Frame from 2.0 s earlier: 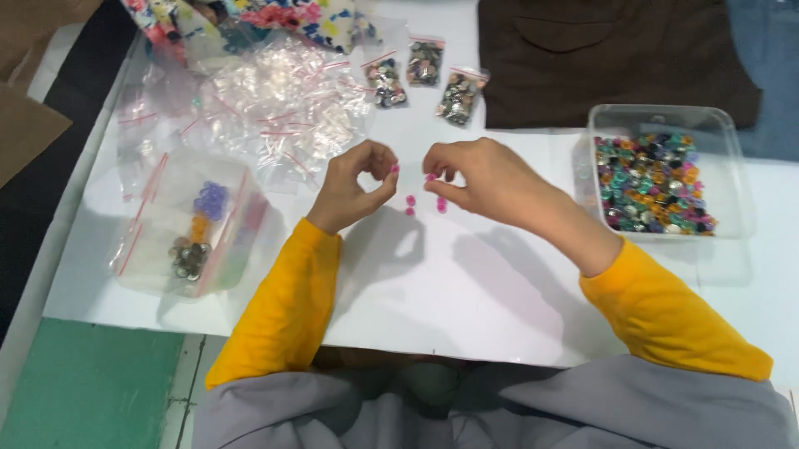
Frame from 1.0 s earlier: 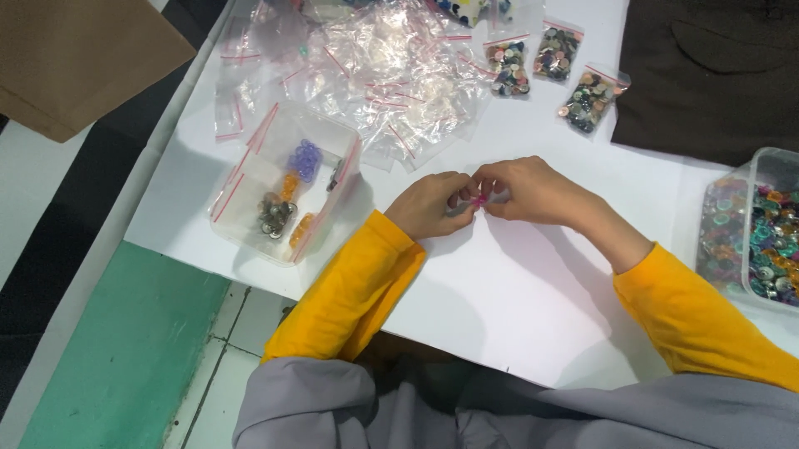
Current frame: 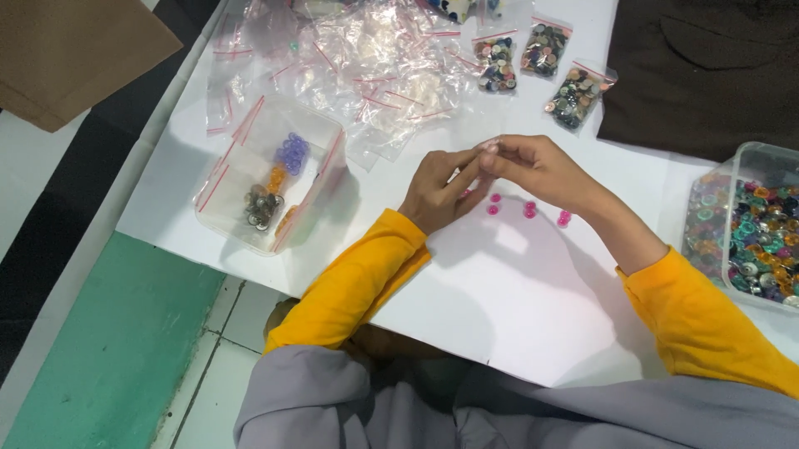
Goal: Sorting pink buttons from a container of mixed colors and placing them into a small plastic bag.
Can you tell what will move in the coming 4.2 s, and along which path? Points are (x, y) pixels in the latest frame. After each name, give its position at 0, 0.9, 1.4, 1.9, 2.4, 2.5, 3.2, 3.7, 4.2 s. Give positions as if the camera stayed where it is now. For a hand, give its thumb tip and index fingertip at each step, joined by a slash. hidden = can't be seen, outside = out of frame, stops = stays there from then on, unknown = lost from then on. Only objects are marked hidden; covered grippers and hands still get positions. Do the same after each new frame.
small clear zip bag: (477, 168) (508, 187) (500, 168) (489, 165) (431, 127) (432, 130) (460, 177) (461, 169) (442, 154)
pair of pink buttons: (466, 195) (466, 195) (466, 195) (466, 195) (466, 195) (453, 202) (489, 148) (443, 193) (437, 181)
left hand: (493, 178)/(497, 152) (531, 216)/(537, 150) (528, 197)/(524, 126) (515, 188)/(510, 133) (451, 122)/(453, 102) (431, 108)/(454, 99) (470, 168)/(499, 158) (463, 141)/(495, 149) (434, 113)/(478, 122)
right hand: (472, 159)/(460, 157) (516, 178)/(520, 190) (533, 168)/(517, 159) (507, 155)/(503, 155) (470, 200)/(454, 180) (465, 204)/(449, 193) (496, 157)/(484, 134) (517, 188)/(501, 150) (480, 224)/(475, 218)

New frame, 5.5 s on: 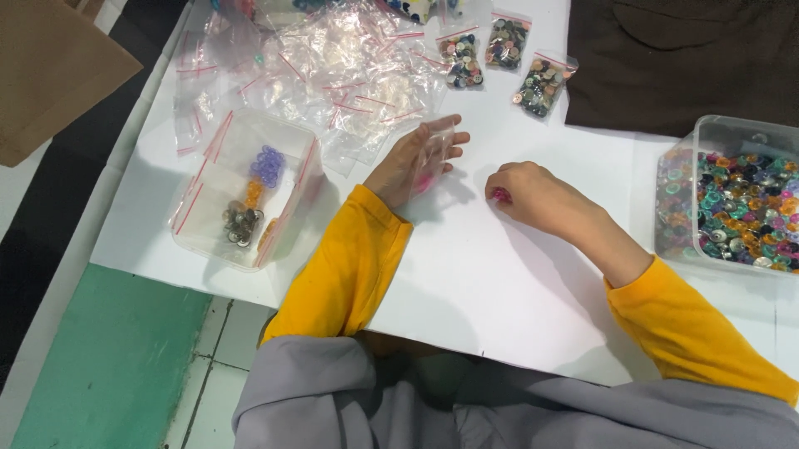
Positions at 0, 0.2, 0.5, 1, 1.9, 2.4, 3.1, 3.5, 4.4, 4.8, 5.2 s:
small clear zip bag: (432, 158) (447, 179) (456, 200) (447, 173) (469, 201) (466, 197) (455, 175) (493, 142) (497, 150) stops
pair of pink buttons: (422, 183) (432, 197) (444, 216) hidden hidden hidden hidden hidden hidden hidden hidden
pair of pink buttons: (501, 195) (505, 161) (474, 182) hidden hidden hidden hidden hidden hidden hidden hidden
pair of pink buttons: (581, 207) (581, 207) (581, 207) (581, 207) (581, 207) (534, 180) hidden hidden hidden hidden hidden
left hand: (418, 120)/(456, 117) (448, 163)/(483, 147) (470, 193)/(498, 169) (440, 141)/(475, 130) (485, 192)/(506, 169) (476, 184)/(502, 164) (427, 128)/(488, 136) (486, 173)/(492, 149) (484, 176)/(488, 169) (488, 178)/(489, 169) (492, 202)/(496, 170)
right hand: (502, 204)/(489, 191) (500, 173)/(492, 157) (478, 187)/(468, 177) (539, 208)/(536, 188) (537, 170)/(540, 153) (529, 186)/(529, 176) (486, 202)/(481, 171) (486, 182)/(488, 173) (502, 174)/(498, 167) (492, 196)/(488, 181) (495, 184)/(490, 174)

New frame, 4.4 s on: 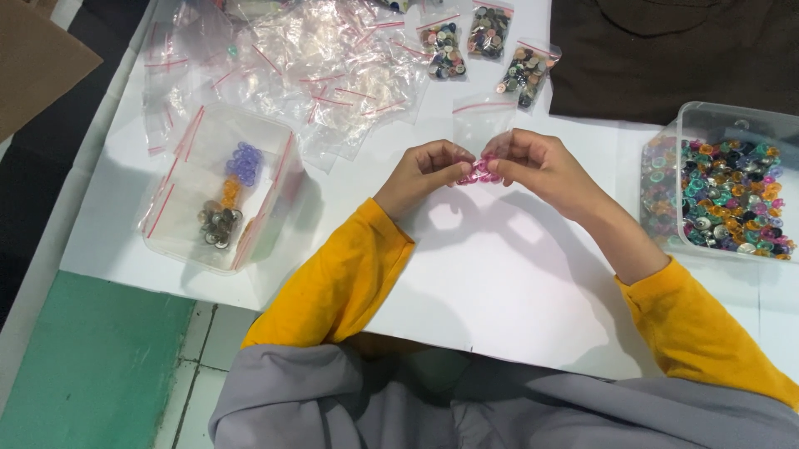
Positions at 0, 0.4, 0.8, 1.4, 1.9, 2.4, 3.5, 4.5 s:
left hand: (469, 168)/(473, 160) (473, 170)/(474, 161) (478, 194)/(482, 161) (469, 185)/(472, 173) (476, 191)/(477, 178) (480, 182)/(475, 173) (475, 183)/(476, 152) (474, 170)/(471, 162)
right hand: (487, 165)/(482, 158) (477, 189)/(473, 173) (480, 176)/(475, 165) (476, 181)/(475, 171) (483, 176)/(479, 171) (485, 171)/(478, 165) (483, 171)/(482, 179) (489, 157)/(480, 153)

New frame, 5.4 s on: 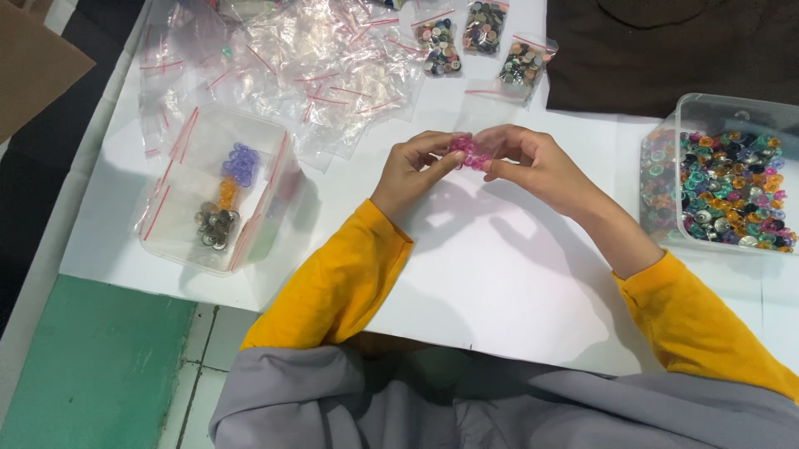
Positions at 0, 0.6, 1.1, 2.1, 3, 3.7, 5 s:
small clear zip bag: (484, 127) (494, 137) (493, 141) (471, 145) (494, 143) (492, 148) (487, 138)
left hand: (465, 155)/(468, 132) (467, 165)/(466, 138) (472, 179)/(473, 163) (467, 174)/(465, 172) (462, 158)/(467, 144) (463, 158)/(470, 153) (476, 179)/(471, 156)
right hand: (479, 165)/(470, 149) (483, 152)/(478, 143) (485, 158)/(478, 148) (469, 160)/(462, 144) (484, 152)/(476, 142) (477, 159)/(473, 157) (483, 159)/(479, 125)

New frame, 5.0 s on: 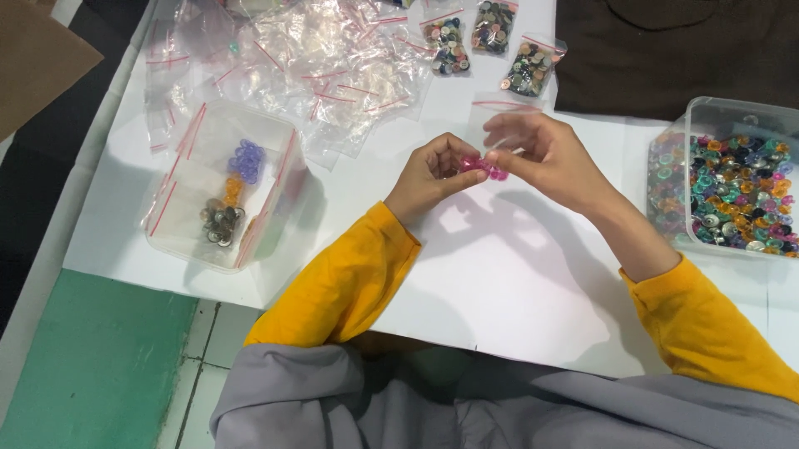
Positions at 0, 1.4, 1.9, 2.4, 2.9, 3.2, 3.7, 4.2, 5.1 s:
small clear zip bag: (496, 138) (478, 185) (475, 176) (477, 180) (474, 181) (471, 184) (471, 179) (471, 175) (354, 143)
left hand: (484, 179)/(479, 156) (471, 195)/(464, 192) (466, 155)/(469, 153) (463, 152)/(463, 161) (466, 158)/(470, 157) (470, 162)/(470, 162) (468, 158)/(467, 156) (460, 151)/(455, 156) (332, 170)/(322, 175)
right hand: (492, 159)/(489, 125) (483, 184)/(475, 170) (493, 162)/(486, 156) (504, 148)/(503, 151) (487, 161)/(486, 160) (478, 169)/(478, 163) (489, 157)/(489, 156) (499, 157)/(503, 161) (351, 113)/(354, 108)

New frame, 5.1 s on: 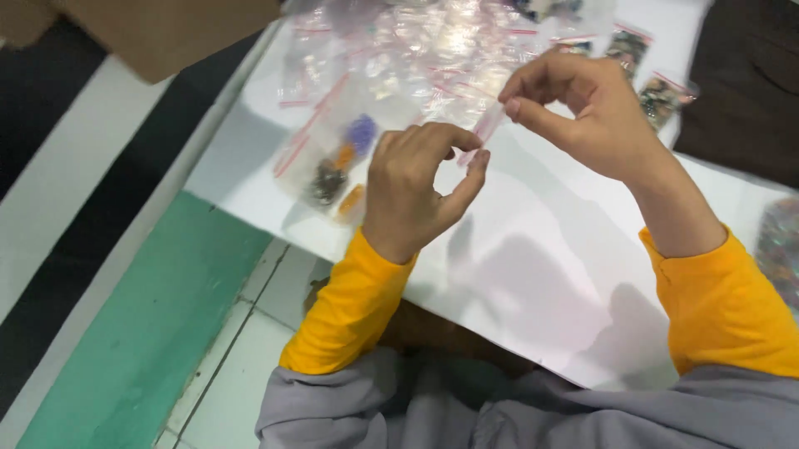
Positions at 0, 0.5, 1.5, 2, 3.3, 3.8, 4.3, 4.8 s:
small clear zip bag: (482, 135) (323, 155) (344, 150) (352, 151) (362, 159) (362, 159) (362, 159) hidden
left hand: (480, 151)/(470, 154) (295, 177)/(291, 165) (313, 164)/(315, 148) (318, 144)/(317, 130) (465, 226)/(462, 209) (542, 227)/(538, 219) outside (785, 238)/(797, 240)
right hand: (505, 105)/(508, 101) (328, 128)/(332, 134) (354, 115)/(345, 117) (358, 104)/(355, 109) (474, 214)/(470, 192) (559, 241)/(555, 217) outside outside

